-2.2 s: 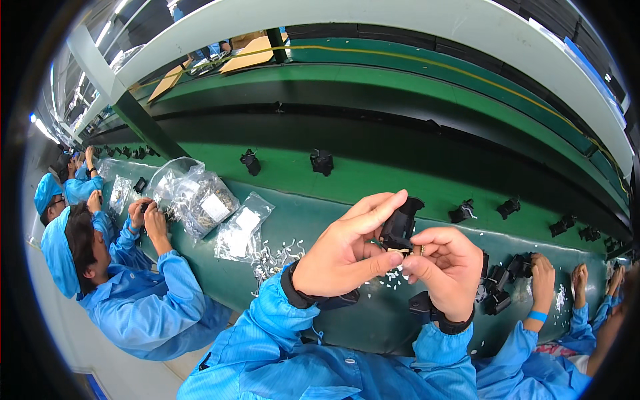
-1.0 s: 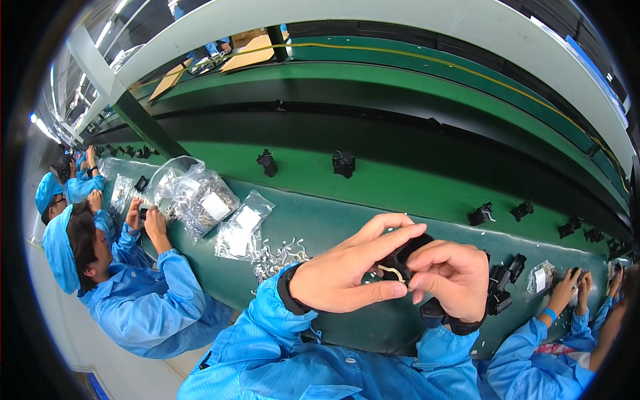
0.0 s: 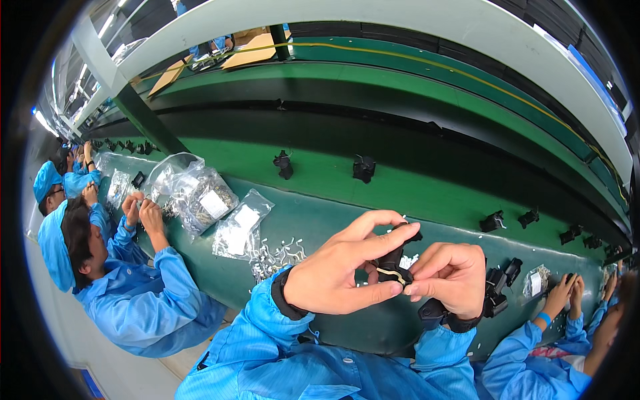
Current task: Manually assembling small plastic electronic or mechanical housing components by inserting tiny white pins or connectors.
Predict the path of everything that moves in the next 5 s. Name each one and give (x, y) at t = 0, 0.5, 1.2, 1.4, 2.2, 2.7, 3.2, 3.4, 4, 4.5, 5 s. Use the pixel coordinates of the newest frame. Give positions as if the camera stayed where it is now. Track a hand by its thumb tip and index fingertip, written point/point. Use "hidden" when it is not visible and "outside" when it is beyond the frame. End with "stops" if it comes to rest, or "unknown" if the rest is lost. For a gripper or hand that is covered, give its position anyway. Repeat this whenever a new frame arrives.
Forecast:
black plastic housing: (396, 255) (395, 251) (390, 226) (405, 254) (386, 211) (388, 210) (399, 216) (401, 231) (401, 217) (398, 238) (398, 216)
bent metal lever: (391, 273) (392, 257) (381, 233) (398, 246) (409, 205) (410, 196) (415, 195) (416, 207) (417, 188) hidden hidden
left hand: (392, 289)/(418, 229) (395, 278)/(412, 218) (391, 257)/(395, 195) (391, 270)/(403, 223) (378, 244)/(398, 231) (382, 237)/(400, 227) (383, 240)/(394, 231) (385, 253)/(391, 244) (384, 241)/(396, 234) (382, 259)/(393, 241) (384, 240)/(390, 224)
right hand: (409, 290)/(418, 280) (404, 285)/(412, 271) (401, 258)/(409, 247) (424, 251)/(431, 243) (412, 257)/(409, 243) (408, 244)/(408, 236) (414, 238)/(417, 225) (416, 245)/(418, 230) (405, 248)/(410, 225) (406, 257)/(406, 230) (384, 237)/(392, 198)

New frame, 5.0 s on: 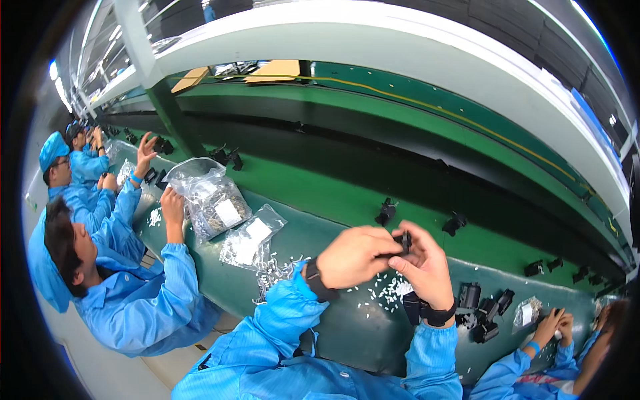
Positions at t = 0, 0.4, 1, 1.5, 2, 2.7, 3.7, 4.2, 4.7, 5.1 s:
black plastic housing: (402, 243) (368, 199) (381, 198) stops
black plastic housing: hidden hidden hidden hidden hidden hidden hidden hidden (427, 288) (430, 258)
bent metal lever: hidden hidden hidden hidden (335, 244) (405, 249) (383, 274) (437, 265) (481, 255) (461, 255)
left hand: (390, 264)/(397, 251) (418, 329)/(435, 297) (424, 380)/(435, 363) (423, 370)/(441, 351) (418, 323)/(427, 305) (394, 249)/(397, 247) (388, 251)/(387, 270) (414, 279)/(424, 274) (422, 320)/(442, 256) (420, 297)/(396, 200)
right hand: (390, 261)/(400, 226) (363, 208)/(368, 186) (310, 248)/(304, 238) (309, 262)/(309, 259) (333, 249)/(329, 245) (404, 261)/(412, 252) (414, 260)/(418, 247) (473, 310)/(497, 293) (437, 285)/(490, 263) (424, 261)/(477, 246)

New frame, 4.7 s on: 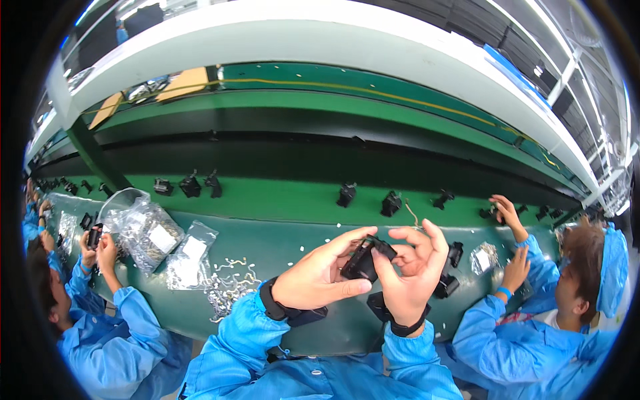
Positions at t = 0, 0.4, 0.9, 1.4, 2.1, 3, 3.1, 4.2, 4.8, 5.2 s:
black plastic housing: (366, 260) (358, 229) (303, 238) (314, 261) (310, 249) (337, 238) (338, 239) (337, 257) (337, 250) (330, 242)
bent metal lever: (412, 215) (391, 219) (344, 254) (336, 283) (322, 272) (334, 253) (334, 254) (334, 270) (324, 249) (313, 237)
left hand: (370, 291)/(373, 226) (360, 269)/(310, 181) (293, 215)/(306, 201) (323, 253)/(329, 242) (313, 227)/(318, 226) (335, 252)/(347, 206) (337, 253)/(350, 209) (345, 272)/(354, 229) (338, 264)/(351, 231) (337, 258)/(340, 225)
right hand: (376, 255)/(424, 220) (355, 235)/(405, 207) (356, 253)/(355, 243) (339, 280)/(348, 250) (329, 272)/(339, 249) (338, 258)/(335, 245) (339, 260)/(335, 246) (347, 277)/(344, 263) (348, 276)/(346, 263) (344, 269)/(342, 259)

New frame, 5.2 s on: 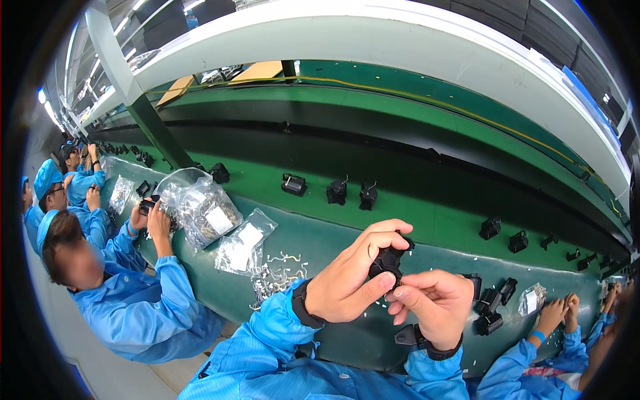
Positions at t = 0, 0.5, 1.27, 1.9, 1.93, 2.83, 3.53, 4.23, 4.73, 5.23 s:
black plastic housing: (390, 260) (393, 264) (396, 247) (399, 252) (399, 252) (405, 250) (402, 253) (465, 218) (431, 214) (477, 221)
bent metal lever: (373, 252) (385, 257) hidden hidden hidden hidden hidden hidden hidden hidden
left hand: (393, 279)/(404, 244) (387, 283)/(398, 232) (385, 275)/(393, 267) (386, 278)/(391, 272) (385, 278)/(391, 272) (389, 276)/(399, 265) (379, 272)/(392, 263) (423, 346)/(444, 320) (408, 393)/(439, 375) (409, 392)/(436, 377)
right hand: (397, 291)/(398, 280) (410, 272)/(417, 258) (402, 283)/(408, 276) (404, 271)/(417, 246) (403, 271)/(416, 245) (387, 287)/(394, 284) (383, 275)/(384, 271) (466, 222)/(470, 207) (431, 222)/(433, 204) (306, 256)/(307, 253)

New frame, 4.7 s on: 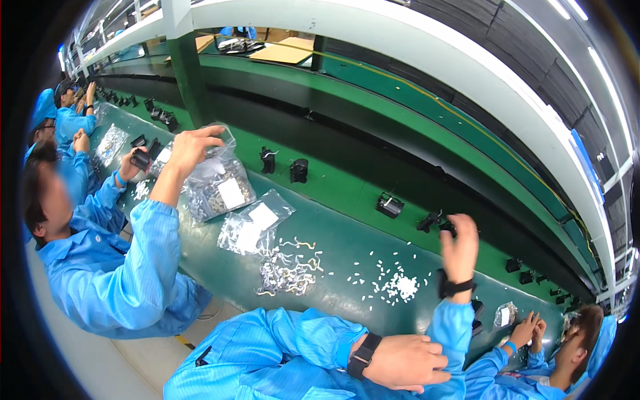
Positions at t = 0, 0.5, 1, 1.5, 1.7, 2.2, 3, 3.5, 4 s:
black plastic housing: (449, 227) (489, 240) (489, 240) (489, 240) (489, 240) (489, 240) (489, 240) hidden hidden
bent metal lever: hidden (316, 232) (428, 258) (438, 267) (434, 266) (438, 266) (416, 262) hidden hidden
left hand: (416, 390)/(446, 374) (418, 389)/(445, 375) (429, 259)/(437, 242) (429, 267)/(435, 260) (428, 270)/(432, 264) (431, 269)/(436, 264) (413, 246)/(415, 255) (425, 247)/(427, 256) (445, 228)/(448, 236)
right hand: (446, 234)/(452, 218) (318, 247)/(320, 244) (432, 262)/(427, 254) (439, 273)/(445, 263) (437, 269)/(444, 260) (441, 262)/(439, 260) (418, 263)/(423, 244) (429, 256)/(430, 251) (448, 215)/(462, 205)

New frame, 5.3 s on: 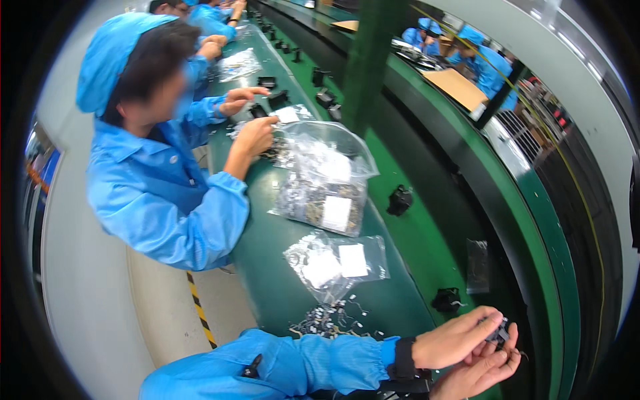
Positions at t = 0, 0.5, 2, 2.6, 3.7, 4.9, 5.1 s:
black plastic housing: (498, 332) (492, 321) (486, 341) (486, 342) (469, 365) (487, 372) (489, 371)
bent metal lever: (522, 355) (515, 357) (462, 353) (457, 353) (443, 367) (467, 355) (471, 348)
left hand: (496, 318)/(498, 319) (474, 298)/(500, 289) (460, 340)/(492, 328) (468, 342)/(499, 326) (487, 349)/(492, 342) (469, 378)/(505, 349) (473, 374)/(503, 345)
right hand: (509, 353)/(516, 340) (514, 373)/(520, 361) (467, 358)/(490, 345) (462, 358)/(475, 347) (439, 377)/(458, 359) (469, 381)/(479, 363) (463, 382)/(473, 368)

